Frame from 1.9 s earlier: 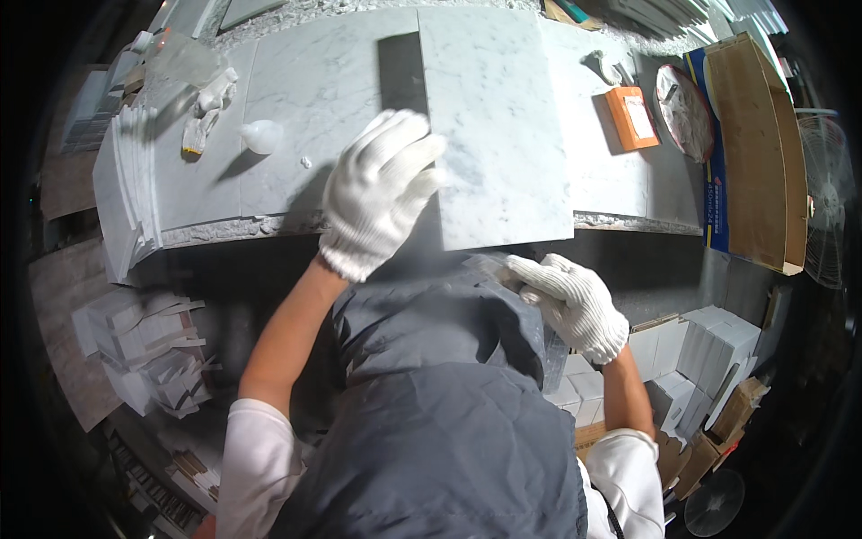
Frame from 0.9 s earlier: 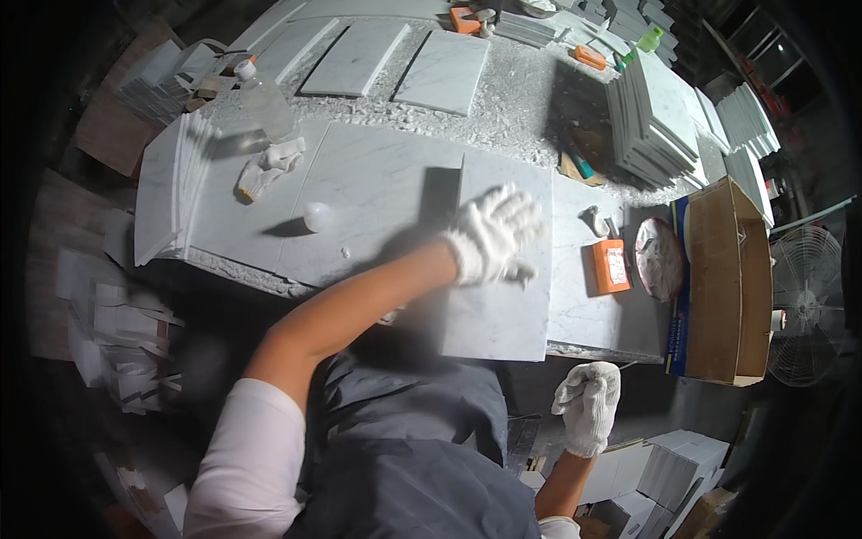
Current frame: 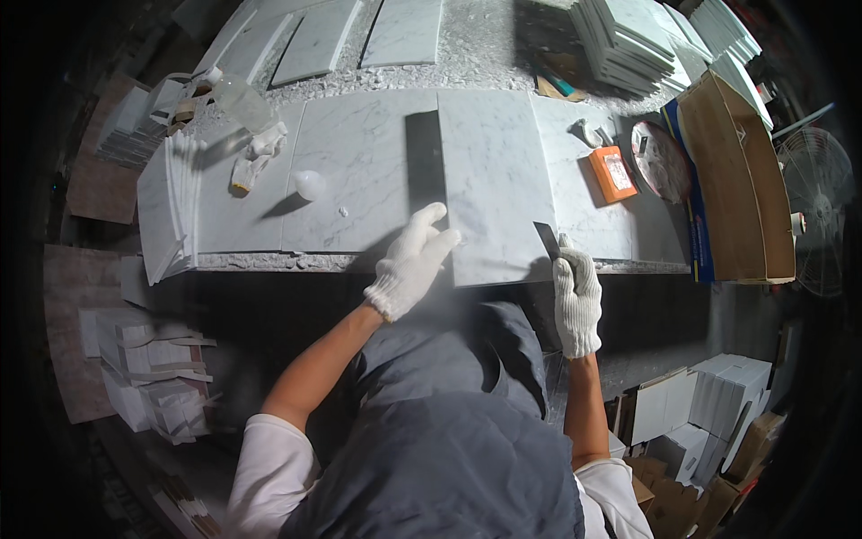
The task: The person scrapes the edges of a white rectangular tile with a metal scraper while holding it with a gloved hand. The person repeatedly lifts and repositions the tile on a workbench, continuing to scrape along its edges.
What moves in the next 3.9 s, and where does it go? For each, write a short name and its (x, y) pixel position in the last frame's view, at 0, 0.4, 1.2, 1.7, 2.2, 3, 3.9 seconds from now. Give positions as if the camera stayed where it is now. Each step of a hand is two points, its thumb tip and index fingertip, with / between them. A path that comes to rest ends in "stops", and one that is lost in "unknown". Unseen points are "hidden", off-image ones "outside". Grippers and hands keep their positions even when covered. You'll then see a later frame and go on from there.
metal scraper blade: (547, 241) (516, 259) (509, 267) (581, 244) (590, 216) (598, 206) (604, 206)
small white rag: (587, 133) (587, 133) (587, 133) (587, 133) (589, 137) (490, 243) (506, 212)
left hand: (452, 237)/(439, 214) (462, 213)/(430, 208) (439, 201)/(436, 211) (474, 162)/(451, 126) (591, 133)/(590, 123) (471, 235)/(489, 230) (486, 224)/(496, 211)
right hand: (559, 262)/(558, 253) (542, 275)/(541, 266) (528, 286)/(533, 268) (583, 264)/(579, 255) (591, 231)/(599, 216) (599, 219)/(604, 212) (602, 218)/(604, 211)

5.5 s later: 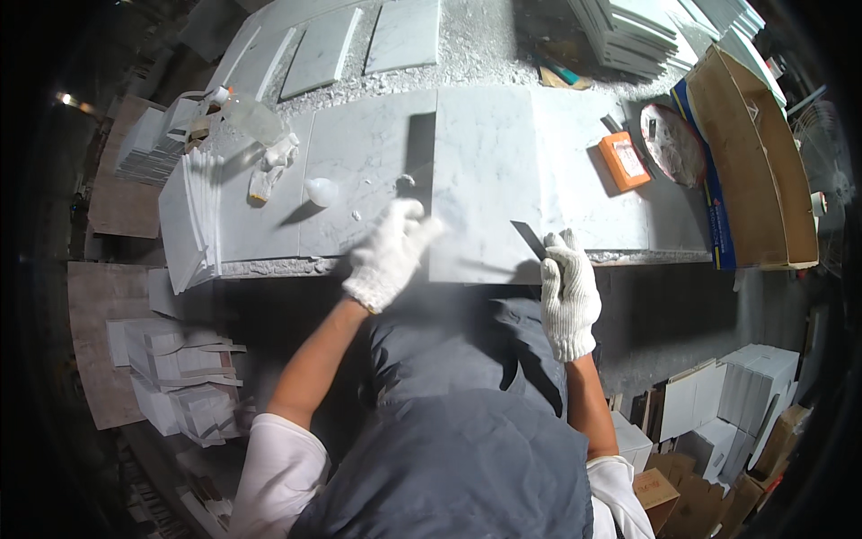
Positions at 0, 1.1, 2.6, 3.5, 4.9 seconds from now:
white marble tile: (488, 183) (363, 47) (325, 58) (315, 57) (315, 57)
metal scraper blade: (529, 240) (541, 148) (526, 141) (511, 121) (628, 209)
left hand: (428, 221)/(409, 202) (303, 86)/(321, 95) (302, 73)/(301, 88) (216, 12)/(224, 9) (455, 114)/(494, 111)
right hand: (550, 259)/(551, 247) (548, 166)/(546, 163) (532, 154)/(535, 147) (516, 137)/(519, 128) (625, 233)/(621, 230)

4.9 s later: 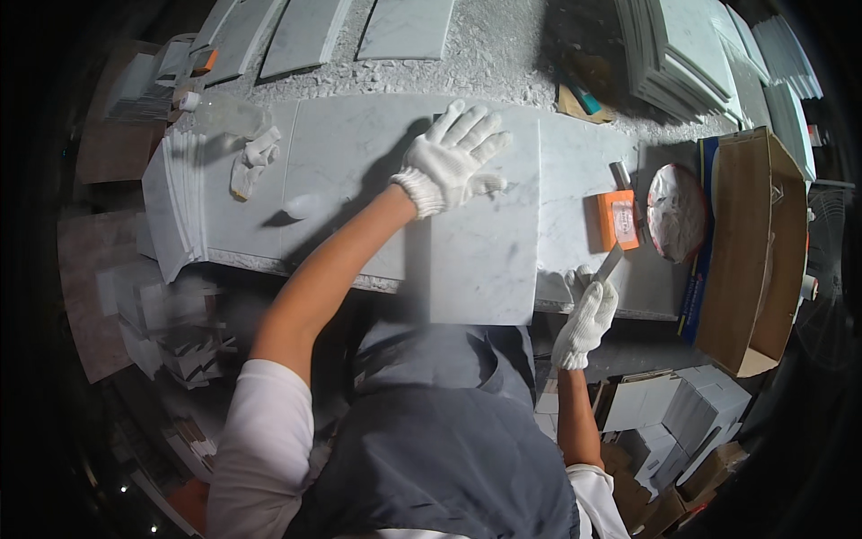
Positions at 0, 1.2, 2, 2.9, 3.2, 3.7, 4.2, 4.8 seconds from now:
metal scraper blade: (609, 263) (673, 271) (660, 231) (530, 244) (523, 244) (573, 310) (507, 234) (498, 229)
small translucent squeeze bottle: (303, 206) (303, 206) (293, 196) (296, 199) (297, 200) (298, 200) (353, 206) (359, 206)
left hand: (451, 127)/(496, 129) (310, 214)/(265, 206) (302, 192)/(281, 189) (310, 194)/(287, 192) (310, 197)/(288, 193) (310, 195)/(295, 187) (368, 202)/(349, 186) (371, 203)/(353, 189)
right hand: (597, 287)/(595, 279) (668, 289)/(679, 278) (667, 242)/(667, 232) (547, 267)/(549, 251) (542, 268)/(551, 251) (557, 319)/(549, 310) (526, 255)/(523, 234) (516, 265)/(506, 228)

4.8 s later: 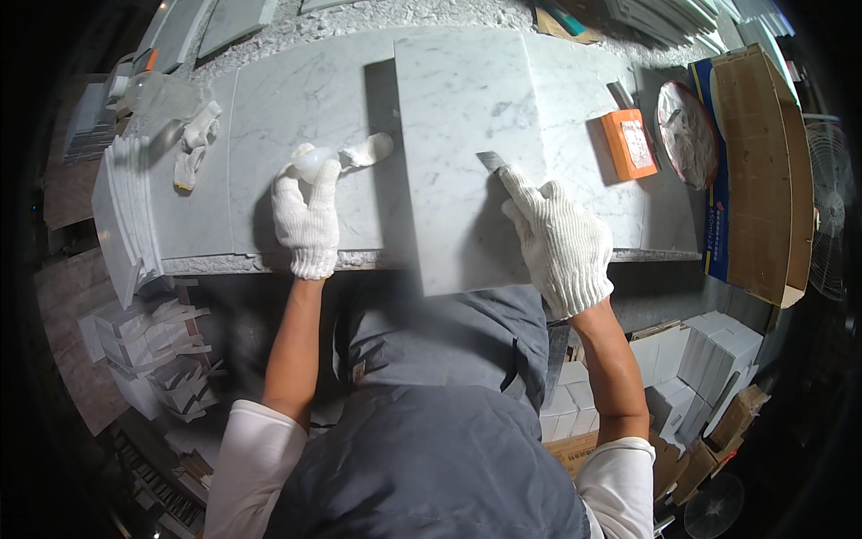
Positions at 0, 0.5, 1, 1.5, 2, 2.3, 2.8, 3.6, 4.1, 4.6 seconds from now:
metal scraper blade: (493, 163) (501, 197) (492, 166) (501, 149) (493, 146) (555, 181) (542, 193) stops
small translucent squeeze bottle: (314, 164) (308, 162) (309, 163) (304, 164) (304, 167) (356, 176) (434, 161) (445, 160) (445, 161) (439, 160)
left hand: (330, 163)/(308, 153) (326, 161)/(303, 150) (325, 163)/(301, 150) (321, 160)/(295, 147) (325, 167)/(302, 154) (373, 186)/(347, 151) (413, 176)/(440, 145) (419, 167)/(445, 148) (420, 167)/(446, 149) (408, 167)/(436, 146)
right hand: (522, 207)/(503, 160) (526, 238)/(512, 186) (518, 207)/(502, 180) (529, 189)/(503, 155) (518, 189)/(505, 154) (553, 222)/(560, 180) (537, 243)/(555, 208) (536, 244)/(555, 208) (535, 243)/(555, 209) (541, 244)/(563, 207)

